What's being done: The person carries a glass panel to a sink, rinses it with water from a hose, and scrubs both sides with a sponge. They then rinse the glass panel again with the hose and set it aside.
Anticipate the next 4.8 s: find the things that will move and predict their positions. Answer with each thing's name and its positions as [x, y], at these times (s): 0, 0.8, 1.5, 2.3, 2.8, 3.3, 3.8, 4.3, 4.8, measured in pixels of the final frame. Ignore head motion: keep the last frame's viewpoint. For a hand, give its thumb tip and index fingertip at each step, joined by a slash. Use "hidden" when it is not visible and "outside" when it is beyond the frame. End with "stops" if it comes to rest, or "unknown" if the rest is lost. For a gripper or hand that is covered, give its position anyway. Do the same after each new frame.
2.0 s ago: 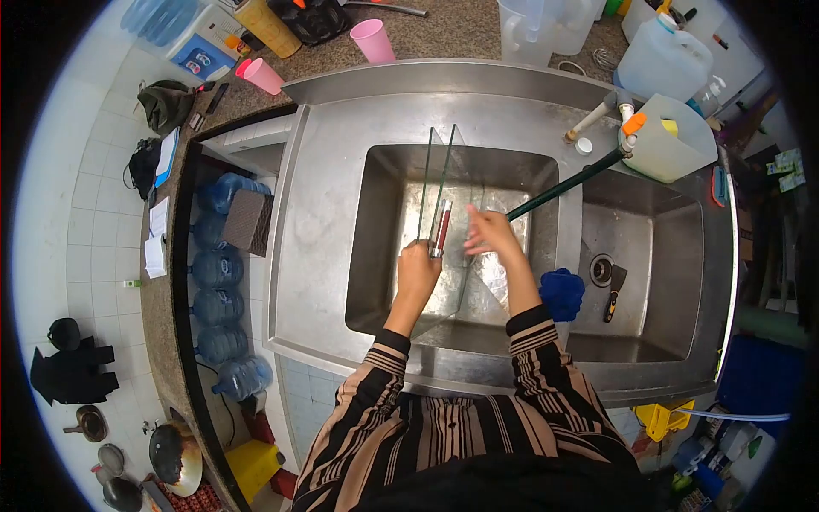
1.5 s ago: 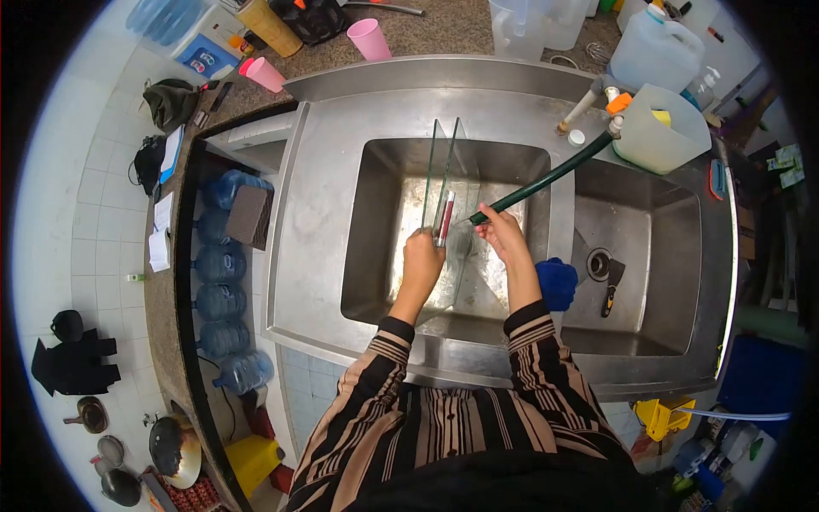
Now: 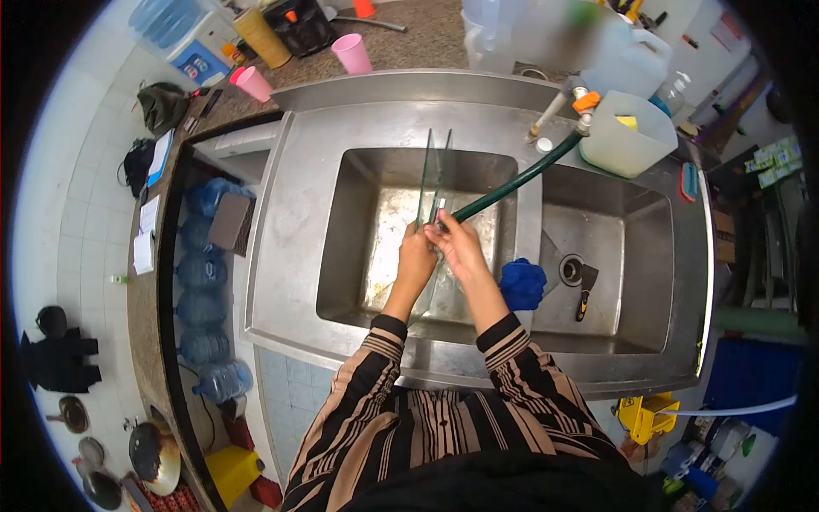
clear glass panel: [421, 215] [417, 206] [419, 201] [420, 205] [409, 208] [402, 206] [399, 205] [395, 195] [398, 197]
clear glass panel: [442, 220] [440, 216] [439, 207] [439, 212] [430, 224] [419, 227] [424, 228] [423, 217] [429, 223]
yellow sponge: [627, 122] [624, 118] [645, 109] [672, 99] [431, 219] [422, 205] [421, 227] [431, 187] [427, 178]
left hand: [429, 248]/[430, 228] [418, 248]/[419, 223] [419, 250]/[421, 223] [421, 250]/[423, 226] [427, 245]/[418, 226] [413, 249]/[411, 223] [406, 249]/[405, 224] [401, 246]/[401, 218] [405, 245]/[406, 217]
right hand: [445, 212]/[440, 219] [625, 113]/[622, 107] [613, 140]/[611, 138] [687, 90]/[686, 89] [425, 196]/[447, 196] [419, 211]/[426, 191] [427, 223]/[430, 209] [427, 187]/[433, 183] [432, 181]/[436, 167]

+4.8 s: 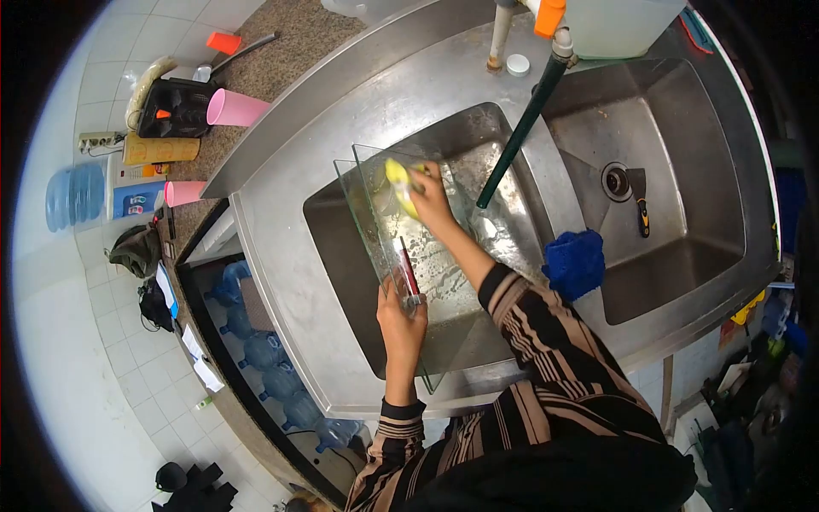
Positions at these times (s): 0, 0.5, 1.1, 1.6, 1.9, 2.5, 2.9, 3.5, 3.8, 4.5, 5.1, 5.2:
yellow sponge: [401, 186] [413, 194] [446, 183] [445, 167] [469, 227] [408, 173] [367, 165] [462, 212] [412, 209] [415, 256] [470, 229] [455, 218]
left hand: [416, 297]/[398, 269] [412, 299]/[394, 271] [423, 298]/[402, 273] [418, 303]/[397, 279] [416, 302]/[398, 278] [410, 299]/[390, 277] [412, 301]/[390, 277] [413, 298]/[393, 276] [415, 299]/[397, 278] [421, 303]/[399, 273] [406, 280]/[393, 272] [394, 281]/[392, 274]
right hand: [408, 189]/[402, 170] [409, 189]/[408, 176] [440, 190]/[441, 180] [440, 170]/[448, 163] [460, 229]/[469, 219] [404, 186]/[410, 172] [374, 175]/[371, 158] [457, 215]/[462, 214] [416, 219]/[421, 211] [421, 272]/[422, 255] [464, 230]/[476, 227] [449, 222]/[459, 216]

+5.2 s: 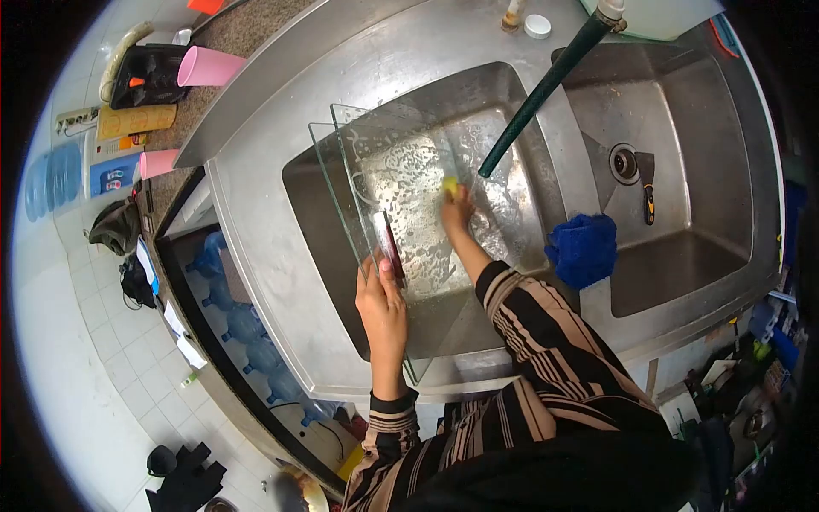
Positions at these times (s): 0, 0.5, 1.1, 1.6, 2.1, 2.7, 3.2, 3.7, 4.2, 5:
clear glass panel: [357, 224] [363, 231] [370, 231] [366, 234] [370, 233] [375, 227] [366, 229] stops
clear glass panel: [412, 228] [418, 231] [429, 231] [426, 234] [426, 231] [430, 228] [419, 232] stops
yellow sponge: [450, 187] [423, 261] [414, 311] [431, 329] [438, 273] [435, 294] [471, 231] [476, 244] [465, 185] [416, 121]
left hand: [385, 262]/[382, 251] [371, 267]/[388, 253] [378, 266]/[398, 250] [421, 266]/[395, 254] [417, 271]/[396, 255] [426, 268]/[407, 255] [414, 271]/[393, 254] stops
right hand: [445, 191]/[455, 185] [423, 280]/[430, 263] [422, 332]/[425, 304] [433, 345]/[437, 325] [435, 289]/[446, 272] [432, 312]/[442, 285] [470, 228]/[473, 224] [474, 245]/[477, 242] [458, 191]/[467, 186] [417, 128]/[418, 127]

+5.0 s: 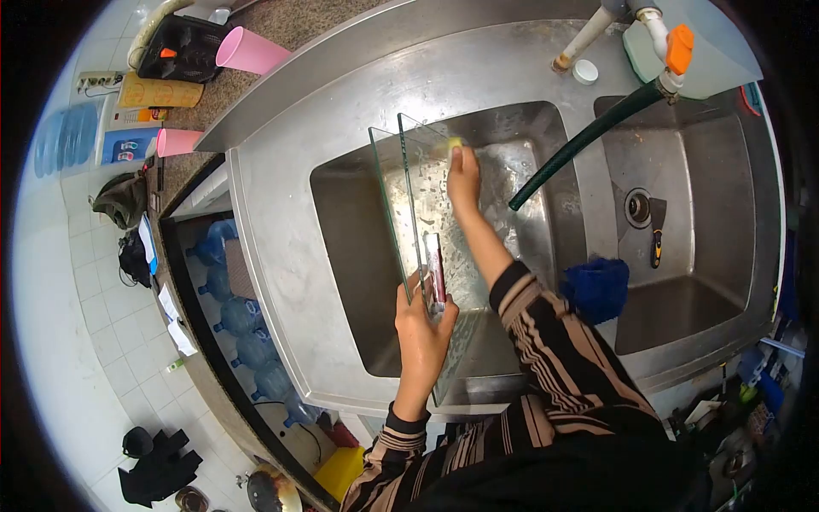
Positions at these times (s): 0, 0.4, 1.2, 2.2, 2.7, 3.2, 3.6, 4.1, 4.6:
clear glass panel: [406, 243] [413, 252] [386, 289] [376, 288] [378, 282] [380, 288] [372, 292] [362, 295] [352, 292]
clear glass panel: [448, 250] [454, 246] [497, 238] [537, 230] [544, 227] [552, 219] [546, 225] stops
yellow sponge: [454, 145] [448, 237] [501, 218] [567, 212] [582, 207] [610, 198] [533, 200] [521, 140] [483, 181]
left hand: [447, 300]/[433, 280] [454, 306]/[435, 279] [367, 301]/[362, 278] [338, 291]/[317, 279] [339, 281]/[321, 284] [351, 292]/[313, 288] [337, 304]/[322, 288] stops
right hand: [455, 151]/[455, 150] [423, 257]/[446, 225] [482, 242]/[500, 199] [556, 216]/[560, 199] [587, 194]/[578, 198] [610, 192]/[606, 190] [542, 215]/[532, 194] [521, 156]/[524, 142] [491, 192]/[489, 182]

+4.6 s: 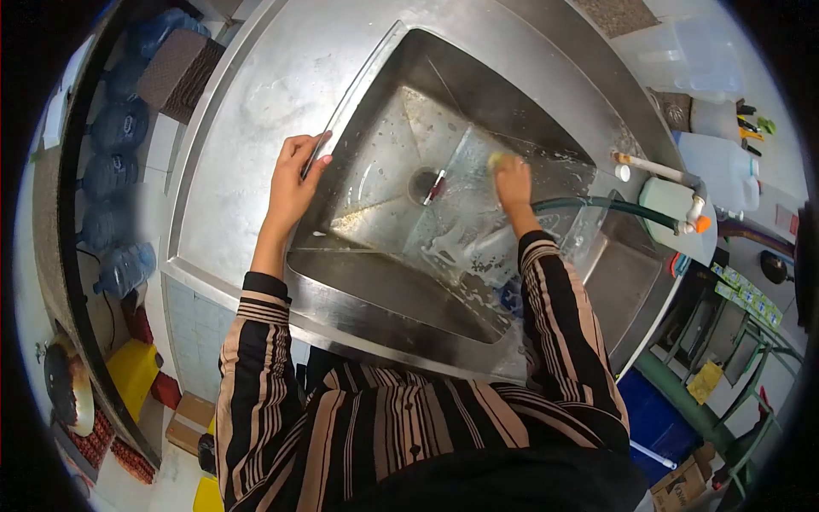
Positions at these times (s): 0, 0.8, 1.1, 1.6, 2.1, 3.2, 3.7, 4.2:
clear glass panel: [366, 161] [365, 145] [364, 150] [362, 156] [362, 156] [395, 165] stops
yellow sponge: [498, 163] [461, 168] [423, 226] [420, 232] [474, 159] [591, 243] [583, 238] [529, 244]
right hand: [498, 175]/[500, 167] [452, 182]/[455, 170] [417, 243]/[418, 235] [421, 247]/[420, 233] [469, 173]/[470, 164] [579, 235]/[593, 236] [577, 244]/[597, 231] [522, 252]/[526, 245]

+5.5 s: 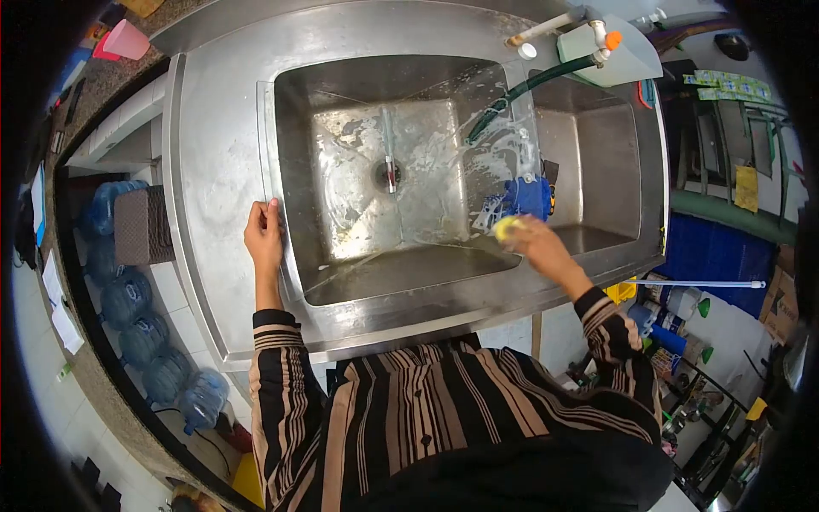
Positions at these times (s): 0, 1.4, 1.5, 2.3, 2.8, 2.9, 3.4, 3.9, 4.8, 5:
clear glass panel: [325, 189] [318, 187] [317, 184] [319, 174] [334, 178] [336, 182] [335, 178] [331, 176] [323, 187] [314, 185]
yellow sponge: [508, 229] [467, 86] [453, 83] [417, 202] [616, 54] [668, 52] hidden hidden [308, 168] [314, 199]
left hand: [273, 201]/[274, 219] [272, 201]/[271, 221] [272, 201]/[271, 221] [272, 201]/[271, 221] [266, 200]/[271, 219] [268, 199]/[274, 219] [264, 195]/[272, 215] [264, 197]/[271, 215] [265, 201]/[277, 202] [265, 204]/[276, 200]
right hand: [523, 251]/[507, 244] [467, 102]/[465, 90] [447, 109]/[446, 96] [405, 209]/[402, 199] [630, 70]/[632, 61] [669, 52]/[669, 49] [613, 55]/[606, 55] [608, 46]/[597, 44] [302, 200]/[313, 169] [306, 215]/[316, 197]

